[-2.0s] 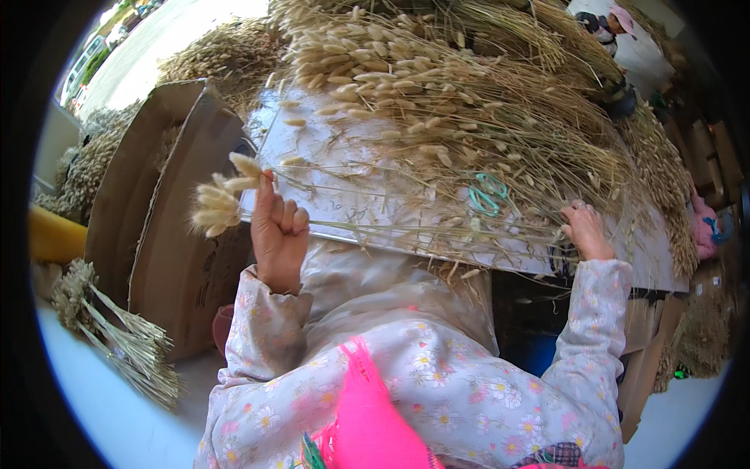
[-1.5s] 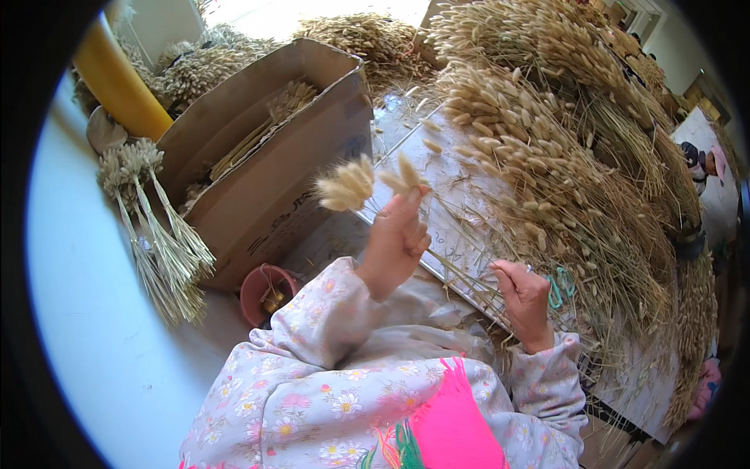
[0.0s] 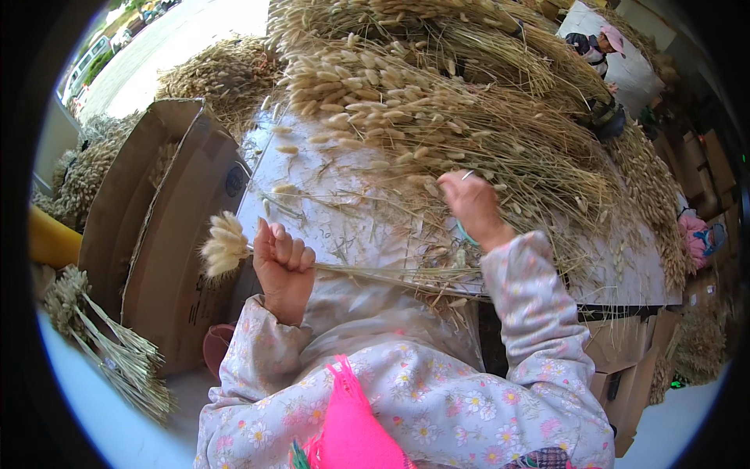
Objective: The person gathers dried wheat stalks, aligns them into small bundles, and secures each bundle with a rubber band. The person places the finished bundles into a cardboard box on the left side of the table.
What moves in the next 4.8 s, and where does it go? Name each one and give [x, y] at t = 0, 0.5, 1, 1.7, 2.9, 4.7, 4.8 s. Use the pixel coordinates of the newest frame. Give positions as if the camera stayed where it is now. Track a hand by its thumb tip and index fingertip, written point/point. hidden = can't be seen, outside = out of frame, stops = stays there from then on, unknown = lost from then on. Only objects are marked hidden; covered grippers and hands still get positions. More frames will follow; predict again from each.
bunch of dried stalks with fluffy heads: [319, 266] [319, 265] [316, 265] [317, 265] [314, 260] [345, 231] [350, 225]
left hand: [257, 221]/[275, 239] [262, 219]/[278, 240] [257, 218]/[274, 238] [260, 218]/[274, 238] [269, 209]/[283, 202] [306, 186]/[315, 194] [316, 180]/[324, 187]
right hand: [444, 190]/[442, 188] [480, 156]/[480, 157] [457, 190]/[460, 187] [440, 193]/[438, 194] [472, 240]/[472, 235] [448, 205]/[447, 206] [440, 212]/[438, 216]

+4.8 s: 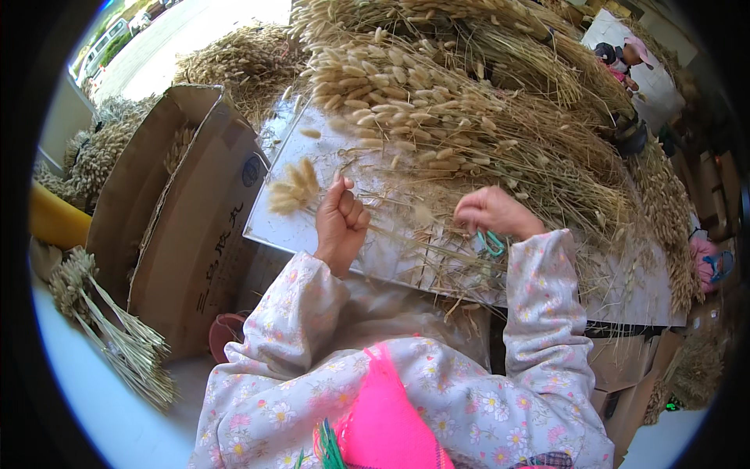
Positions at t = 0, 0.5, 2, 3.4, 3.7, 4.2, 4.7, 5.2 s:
bunch of dried stalks with fluffy heads: [370, 227] [376, 227] [375, 236] [378, 238] [380, 233] [375, 240] stops
left hand: [337, 179]/[346, 186] [343, 181]/[360, 190] [351, 191]/[357, 178] [344, 188]/[359, 183] [338, 186]/[358, 194] [330, 188]/[346, 196] [362, 192]/[370, 182] [349, 186]/[362, 182]
right hand: [462, 220]/[459, 223] [391, 220]/[392, 223] [451, 196]/[451, 191] [447, 243]/[445, 236] [432, 255]/[430, 247] [500, 230]/[501, 229] [395, 200]/[398, 198] [478, 237]/[478, 236]

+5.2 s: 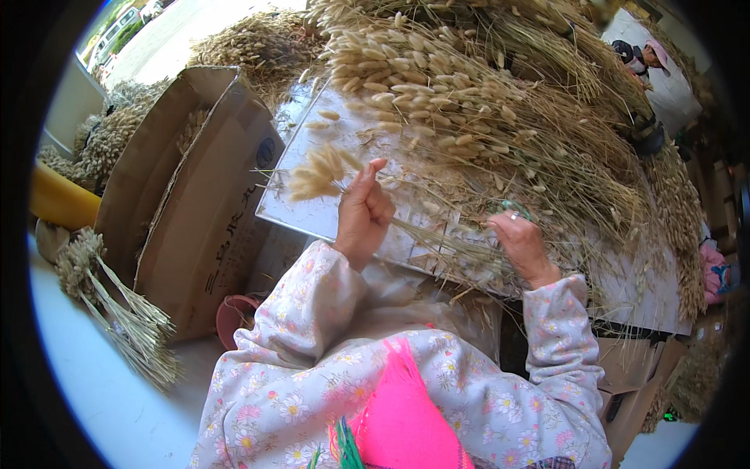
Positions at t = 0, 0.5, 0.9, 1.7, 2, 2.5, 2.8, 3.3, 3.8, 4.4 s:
bunch of dried stalks with fluffy heads: [396, 223] [398, 220] [400, 217] [408, 217] [393, 204] [392, 209] [403, 225] [401, 220] [376, 226] [385, 227]
left hand: [366, 167]/[380, 163] [369, 164]/[382, 160] [380, 170]/[391, 163] [365, 164]/[390, 175] [419, 198]/[419, 182] [379, 174]/[404, 192] [368, 168]/[392, 196] [366, 161]/[387, 176] [402, 199]/[414, 198] [426, 222]/[423, 206]
right hand: [495, 225]/[494, 224] [483, 237]/[480, 231] [450, 233]/[448, 226] [428, 221]/[433, 200] [365, 190]/[364, 179] [351, 197]/[357, 179] [411, 248]/[416, 233] [426, 239]/[436, 235] [400, 232]/[399, 196] [397, 234]/[399, 221]

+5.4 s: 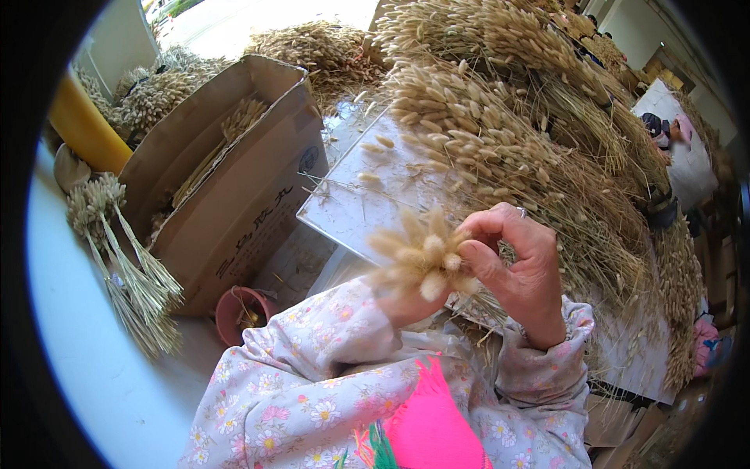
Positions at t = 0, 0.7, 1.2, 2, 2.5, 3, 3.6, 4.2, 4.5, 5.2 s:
bunch of dried stalks with fluffy heads: [443, 265] [404, 256] [422, 284] [415, 294] [407, 288] [416, 281] [418, 269] [425, 273] [430, 273] [430, 269]
left hand: [464, 268]/[468, 251] [351, 189]/[363, 214] [383, 226]/[409, 241] [374, 226]/[376, 266] [362, 223]/[367, 268] [388, 218]/[393, 253] [412, 221]/[417, 213] [417, 224]/[413, 231] [422, 223]/[426, 223] [424, 220]/[432, 220]
right hand: [461, 244]/[464, 228] [427, 283]/[440, 281] [434, 295]/[439, 294] [531, 305]/[531, 298] [550, 283]/[550, 280] [496, 209]/[500, 208] [483, 262]/[483, 263] [466, 272]/[473, 272] [480, 262]/[477, 260] [483, 269]/[480, 262]

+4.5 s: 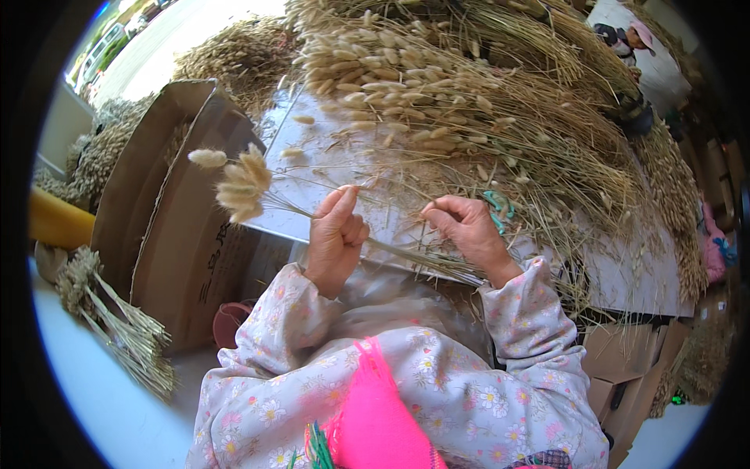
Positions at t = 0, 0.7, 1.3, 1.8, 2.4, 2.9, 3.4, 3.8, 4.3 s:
bunch of dried stalks with fluffy heads: [373, 243] [370, 239] [376, 226] [362, 235] stops
left hand: [348, 192]/[353, 191] [348, 189]/[359, 186] [327, 185]/[354, 188] [316, 186]/[331, 196] [314, 190]/[323, 213] [329, 192]/[343, 188] [322, 192]/[336, 190] [325, 191]/[339, 187] [317, 191]/[347, 181]
right hand: [427, 216]/[424, 215] [430, 223]/[425, 217] [454, 248]/[451, 241] [601, 223]/[600, 218] [484, 146]/[488, 141] [479, 167]/[480, 164] [444, 215]/[444, 215] [549, 212]/[548, 205] [449, 238]/[448, 232]

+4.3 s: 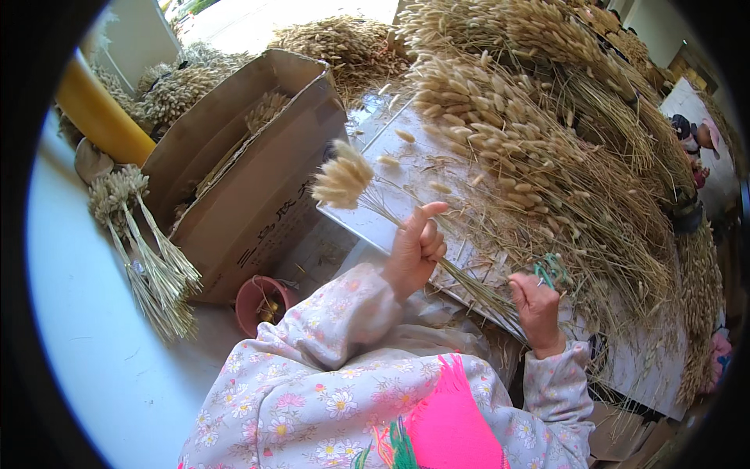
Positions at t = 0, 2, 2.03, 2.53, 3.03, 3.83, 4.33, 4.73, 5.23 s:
bunch of dried stalks with fluffy heads: [443, 261] [433, 266] [433, 266] [437, 270] [437, 267] [442, 266] [431, 272] stops
left hand: [416, 206]/[443, 207] [401, 201]/[407, 229] [402, 201]/[408, 229] [427, 214]/[438, 203] [425, 208]/[433, 208] [431, 207]/[439, 207] [420, 212]/[428, 209] [426, 215]/[430, 207] [427, 215]/[433, 208]
right hand: [511, 285]/[512, 280] [573, 268]/[578, 272] [576, 266]/[580, 270] [455, 226]/[455, 224] [533, 278]/[533, 280] [520, 295]/[519, 293] [546, 268]/[547, 264] [524, 228]/[528, 225] [530, 224]/[533, 224]

